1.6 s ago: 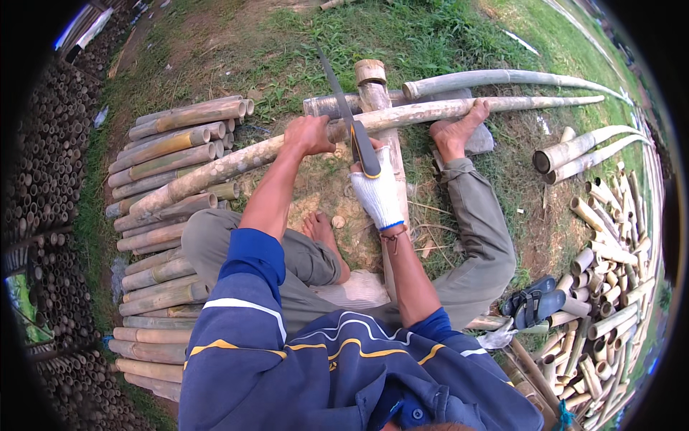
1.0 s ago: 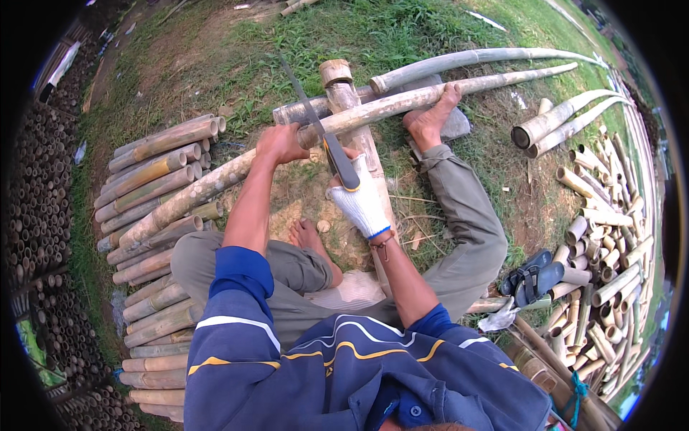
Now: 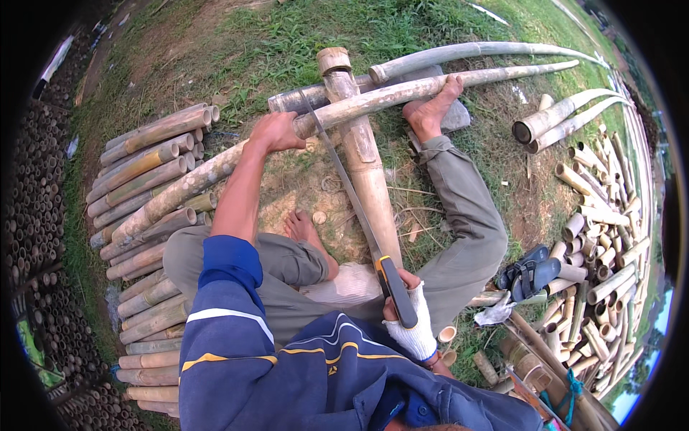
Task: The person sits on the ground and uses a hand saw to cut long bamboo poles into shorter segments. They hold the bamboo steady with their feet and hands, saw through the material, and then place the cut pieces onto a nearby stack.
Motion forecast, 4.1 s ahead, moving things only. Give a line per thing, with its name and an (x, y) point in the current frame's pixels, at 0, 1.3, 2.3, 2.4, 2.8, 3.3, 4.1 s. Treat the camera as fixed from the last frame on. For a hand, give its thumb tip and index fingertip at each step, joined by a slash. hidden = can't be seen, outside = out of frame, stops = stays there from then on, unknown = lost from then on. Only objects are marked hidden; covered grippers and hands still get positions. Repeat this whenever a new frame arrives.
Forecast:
hand saw with black and yellow handle: (364, 226) (370, 226) (320, 116) (328, 138) (331, 144) (365, 214) (329, 138)
long bamboo pole: (382, 98) (377, 100) (404, 93) (393, 96) (380, 98) (373, 101) (375, 100)
right hand: (390, 300)/(397, 266) (396, 299)/(404, 270) (331, 158)/(338, 133) (347, 196)/(355, 166) (356, 195)/(360, 165) (390, 284)/(398, 251) (356, 192)/(358, 164)

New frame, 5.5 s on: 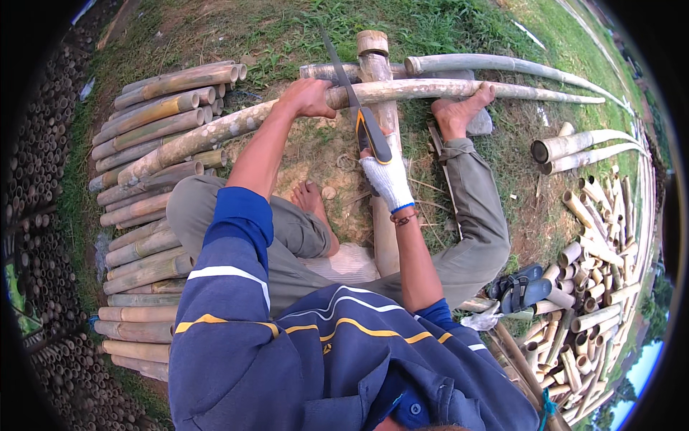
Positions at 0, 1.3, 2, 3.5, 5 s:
hand saw with black and yellow handle: (354, 103) (354, 107) (354, 109) (376, 184) (351, 145)
long bamboo pole: (409, 89) (414, 88) (429, 87) (415, 90) (454, 86)
left hand: (329, 116)/(326, 86) (329, 115)/(324, 86) (327, 116)/(323, 90) (334, 114)/(330, 89) (392, 106)/(385, 102)
right hand: (362, 153)/(370, 129) (359, 160)/(370, 134) (352, 156)/(364, 133) (388, 252)/(401, 218) (340, 144)/(332, 137)

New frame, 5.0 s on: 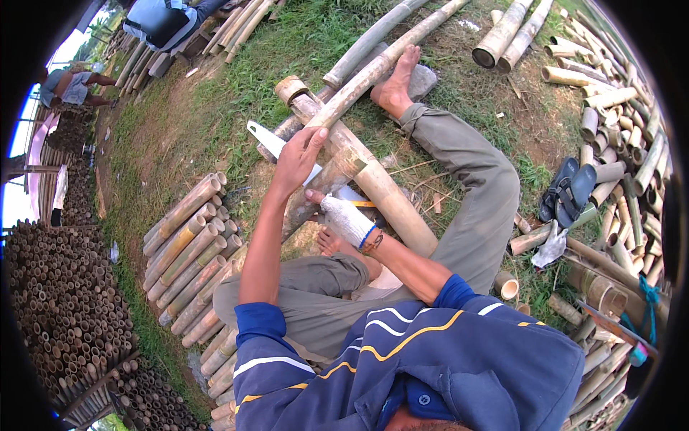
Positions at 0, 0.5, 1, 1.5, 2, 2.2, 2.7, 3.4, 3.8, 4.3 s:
long bamboo pole: (377, 68) (389, 57) (398, 18) (438, 13) stops
short mottled bamboo segment: (314, 196) (355, 191) (374, 179) (388, 154) (360, 79) (358, 90) (352, 101) (357, 102) stops
thin split bamboo measuring stick: (384, 125) (384, 125) (384, 125) (384, 125) (384, 125) (384, 125) (384, 125) (415, 137) (417, 165) (415, 161)
left hand: (323, 133)/(322, 132) (325, 139)/(302, 127) (327, 79)/(313, 62) (308, 175)/(312, 178) (307, 163)/(289, 143) (306, 163)/(291, 140) (301, 168)/(294, 138) (306, 171)/(294, 141) stops
right hand: (309, 190)/(305, 187) (368, 178)/(363, 180) (388, 168)/(381, 167) (451, 97)/(439, 95) (381, 71)/(384, 71) (353, 137)/(352, 129) (354, 243)/(350, 227) (425, 170)/(432, 154) (427, 176)/(430, 165) (425, 185)/(437, 174)

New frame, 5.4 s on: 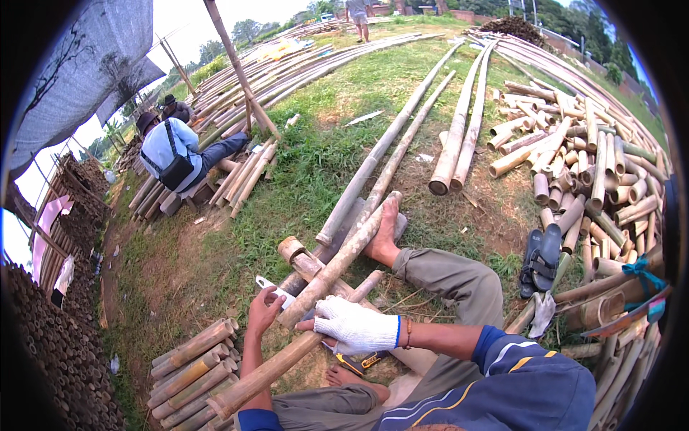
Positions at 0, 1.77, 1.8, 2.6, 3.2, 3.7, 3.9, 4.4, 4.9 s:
hand saw with black and yellow handle: (347, 357) (347, 357) (347, 357) (347, 357) (347, 357) (347, 357) (347, 357) (347, 357) (327, 332)
short mottled bamboo segment: (342, 260) (330, 275) (330, 275) (325, 275) (342, 257) (337, 259) (335, 260) (321, 278) (318, 281)
thin split bamboo measuring stick: (307, 340) (354, 248) (354, 248) (351, 248) (347, 247) (343, 248) (341, 251) (330, 261) (330, 259)
left hand: (285, 299)/(276, 289) (307, 324)/(291, 305) (307, 325)/(291, 307) (305, 320)/(289, 302) (307, 320)/(290, 301) (305, 318)/(292, 302) (306, 318)/(291, 302) (308, 314)/(290, 299) (296, 298)/(292, 301)
right hand: (329, 338)/(296, 324) (354, 255)/(348, 253) (352, 259)/(347, 257) (335, 270)/(326, 268) (330, 280)/(322, 276) (329, 284)/(317, 276) (322, 290)/(316, 280) (328, 290)/(317, 276) (371, 366)/(366, 360)

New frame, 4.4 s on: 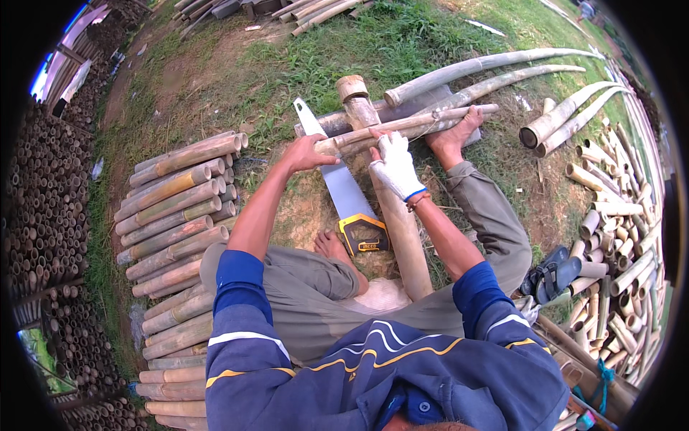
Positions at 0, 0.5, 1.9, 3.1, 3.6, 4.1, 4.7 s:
hand saw with black and yellow handle: (347, 194) (346, 193) (412, 181) (347, 164) (360, 187) (349, 154) (352, 146)
short mottled bamboo segment: (393, 135) (390, 136) (400, 138) (423, 133) (421, 131) (424, 128) (418, 126)
thin split bamboo measuring stick: (407, 123) (407, 121) (432, 107) stops
left hand: (337, 164)/(323, 139) (335, 141)/(324, 141) (299, 121)/(297, 118) (322, 168)/(313, 147) (322, 169)/(312, 147) (321, 164)/(317, 147) (326, 165)/(322, 146)
right hand: (375, 151)/(373, 130) (361, 250)/(360, 241) (456, 266)/(446, 245) (348, 214)/(357, 188) (357, 243)/(367, 215) (354, 203)/(363, 181) (366, 201)/(379, 177)

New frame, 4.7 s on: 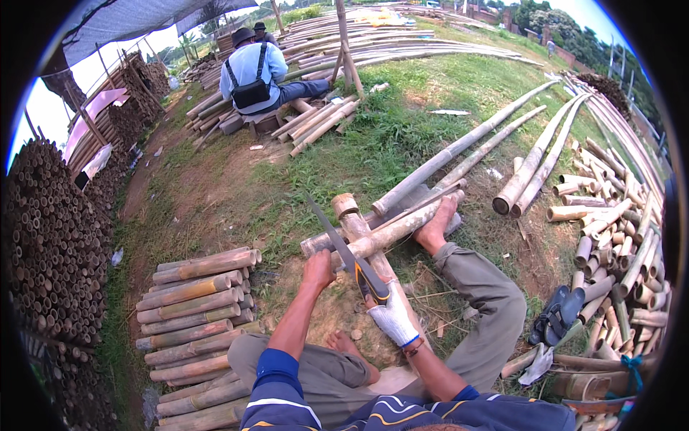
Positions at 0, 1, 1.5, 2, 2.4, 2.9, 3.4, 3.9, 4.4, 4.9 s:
hand saw with black and yellow handle: (347, 256) (351, 261) (350, 258) (366, 287) (383, 315) (357, 273) (349, 260) (349, 259) (383, 308) (388, 316)
right hand: (364, 299)/(372, 279) (367, 307)/(373, 287) (370, 301)/(374, 280) (389, 336)/(393, 311) (411, 372)/(415, 346) (377, 323)/(380, 301) (362, 301)/(366, 282) (371, 309)/(374, 287) (411, 360)/(416, 335) (418, 375)/(423, 353)

